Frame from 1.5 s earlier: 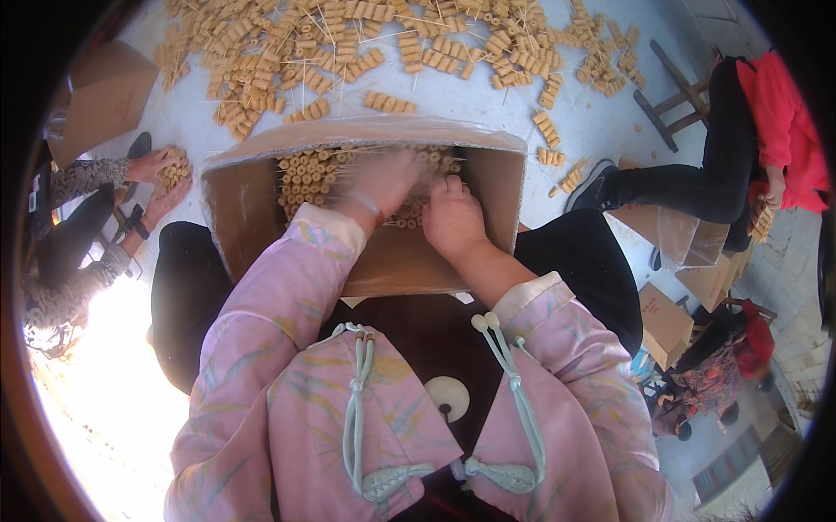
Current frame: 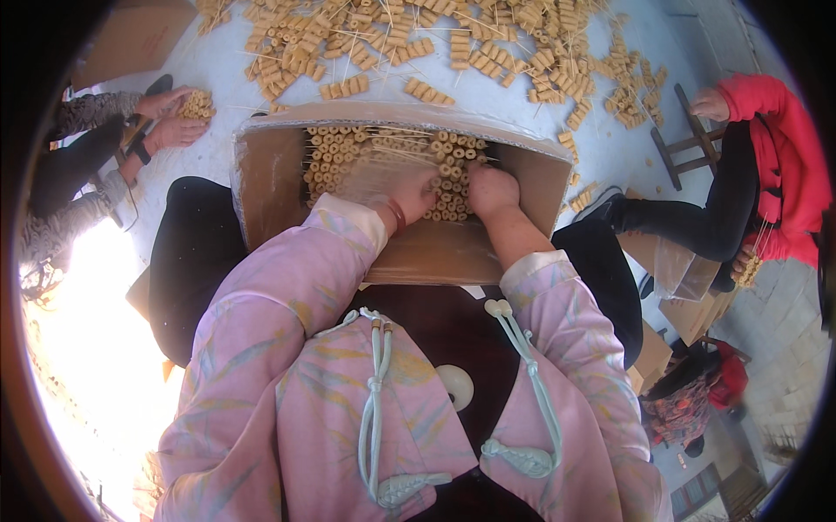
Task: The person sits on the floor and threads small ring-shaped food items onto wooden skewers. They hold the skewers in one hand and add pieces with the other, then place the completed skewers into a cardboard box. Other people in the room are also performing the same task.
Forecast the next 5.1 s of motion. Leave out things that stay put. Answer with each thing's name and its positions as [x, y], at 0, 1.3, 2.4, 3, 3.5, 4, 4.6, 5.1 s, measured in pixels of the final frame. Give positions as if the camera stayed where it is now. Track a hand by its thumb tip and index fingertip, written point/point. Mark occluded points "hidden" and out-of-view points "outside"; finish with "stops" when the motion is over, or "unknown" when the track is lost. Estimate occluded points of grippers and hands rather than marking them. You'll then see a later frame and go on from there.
left hand: [435, 193]/[436, 170] [436, 182]/[436, 177] [437, 183]/[435, 179] [437, 178]/[442, 169] [457, 179]/[467, 169] [470, 177]/[477, 167] [462, 178]/[471, 166] [426, 186]/[434, 176]
right hand: [476, 184]/[476, 177] [468, 183]/[466, 175] [456, 178]/[456, 174] [470, 181]/[471, 170] [473, 210]/[479, 185] [470, 217]/[475, 191] [461, 221]/[470, 197] [460, 203]/[475, 177]

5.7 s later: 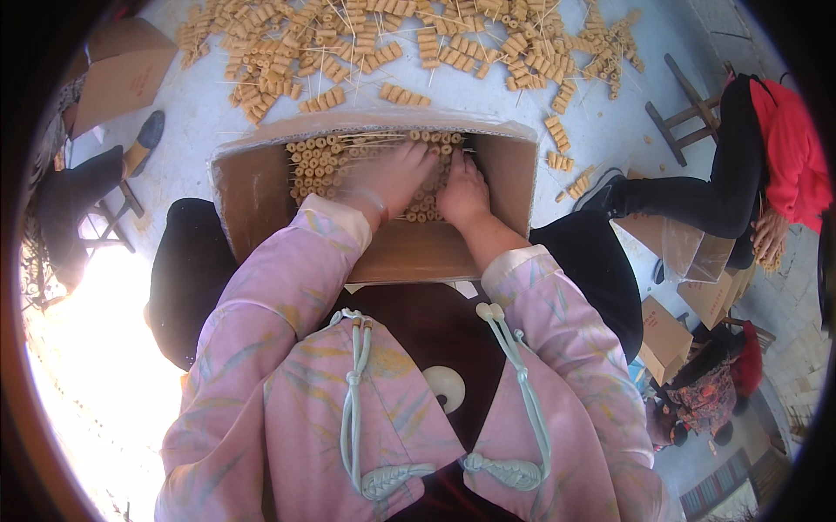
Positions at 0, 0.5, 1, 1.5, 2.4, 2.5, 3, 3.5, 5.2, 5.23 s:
left hand: [410, 179]/[433, 153] [405, 168]/[399, 149] [415, 161]/[407, 147] [414, 150]/[400, 150] [420, 145]/[407, 142] [423, 142]/[410, 134] [425, 143]/[410, 133] [418, 167]/[420, 148] [413, 168]/[417, 150] [410, 168]/[415, 150]
right hand: [444, 186]/[461, 150] [438, 185]/[447, 148] [443, 177]/[463, 149] [435, 181]/[459, 142] [440, 155]/[468, 136] [444, 157]/[468, 140] [438, 174]/[465, 139] [436, 187]/[457, 145] stops

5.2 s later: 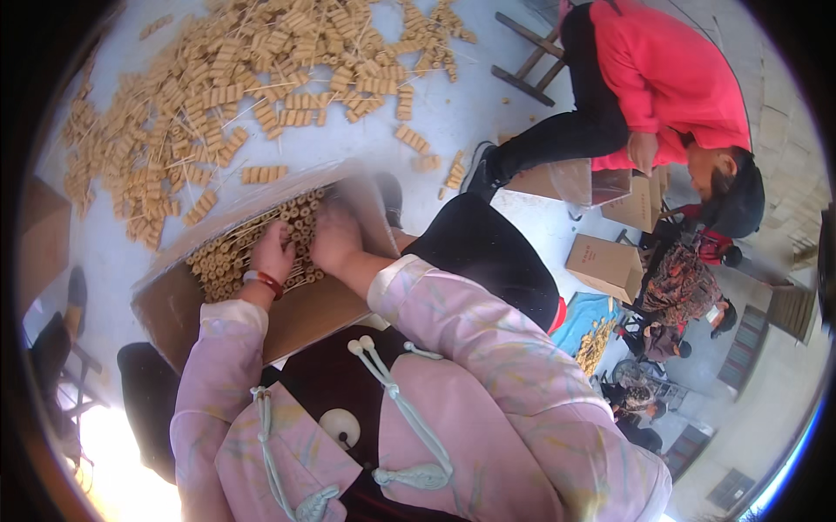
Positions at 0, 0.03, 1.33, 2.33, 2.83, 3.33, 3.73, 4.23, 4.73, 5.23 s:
left hand: [294, 235]/[290, 218] [292, 236]/[288, 219] [247, 312]/[240, 278] [230, 302]/[220, 273] [236, 300]/[227, 272] [224, 304]/[214, 286] [200, 296]/[188, 273] [212, 289]/[202, 267] [218, 297]/[209, 272] [251, 288]/[245, 264]
right hand: [318, 240]/[325, 204] [317, 240]/[324, 204] [346, 235]/[340, 209] [353, 254]/[356, 247] [351, 239]/[352, 236] [344, 227]/[345, 226] [337, 233]/[338, 232] [350, 244]/[345, 241] [343, 235]/[345, 235] [340, 238]/[340, 234]

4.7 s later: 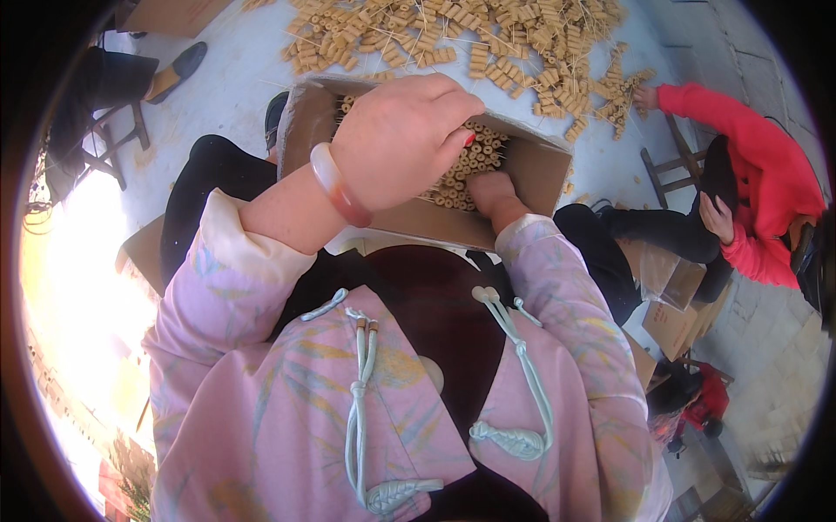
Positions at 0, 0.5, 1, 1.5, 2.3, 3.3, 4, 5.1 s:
left hand: [458, 132]/[479, 109] [466, 154]/[480, 133] [437, 196]/[443, 186] [432, 205]/[439, 193] [435, 212]/[442, 197] [443, 206]/[451, 199] [433, 179]/[455, 150] [357, 91]/[372, 47]
right hand: [477, 190]/[477, 191] [479, 189]/[479, 186] [473, 200]/[471, 204] [475, 191]/[469, 191] [474, 201]/[469, 200] [465, 211]/[476, 193] [472, 180]/[484, 153] [483, 186]/[482, 176]

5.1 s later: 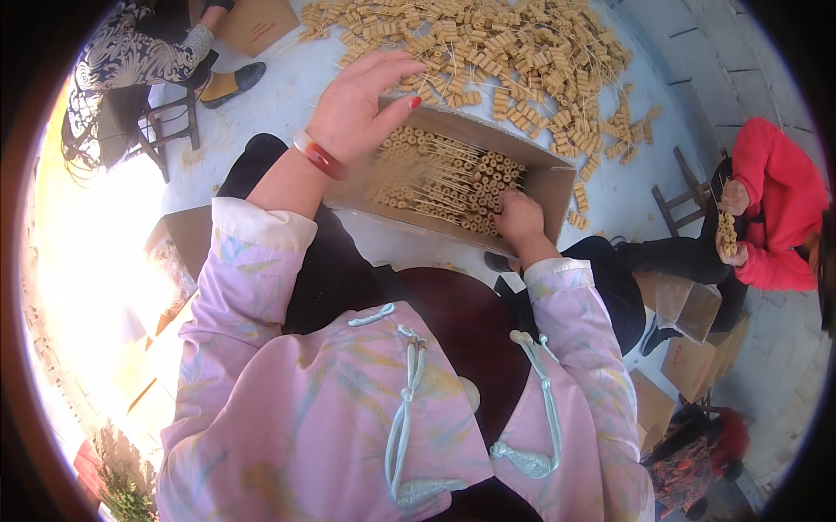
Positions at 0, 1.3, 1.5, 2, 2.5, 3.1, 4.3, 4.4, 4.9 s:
left hand: [404, 98]/[418, 66] [340, 64]/[350, 29] [344, 61]/[353, 25] [392, 89]/[407, 56] [404, 84]/[423, 56] [416, 93]/[438, 65] [367, 120]/[362, 83] [358, 122]/[341, 82] [349, 145]/[337, 143]
right hand: [504, 213]/[503, 204] [407, 169]/[393, 157] [411, 175]/[396, 165] [427, 210]/[414, 202] [489, 195]/[491, 170] [494, 207]/[493, 182] [575, 173]/[584, 187] [568, 171]/[579, 176] [538, 176]/[551, 177]

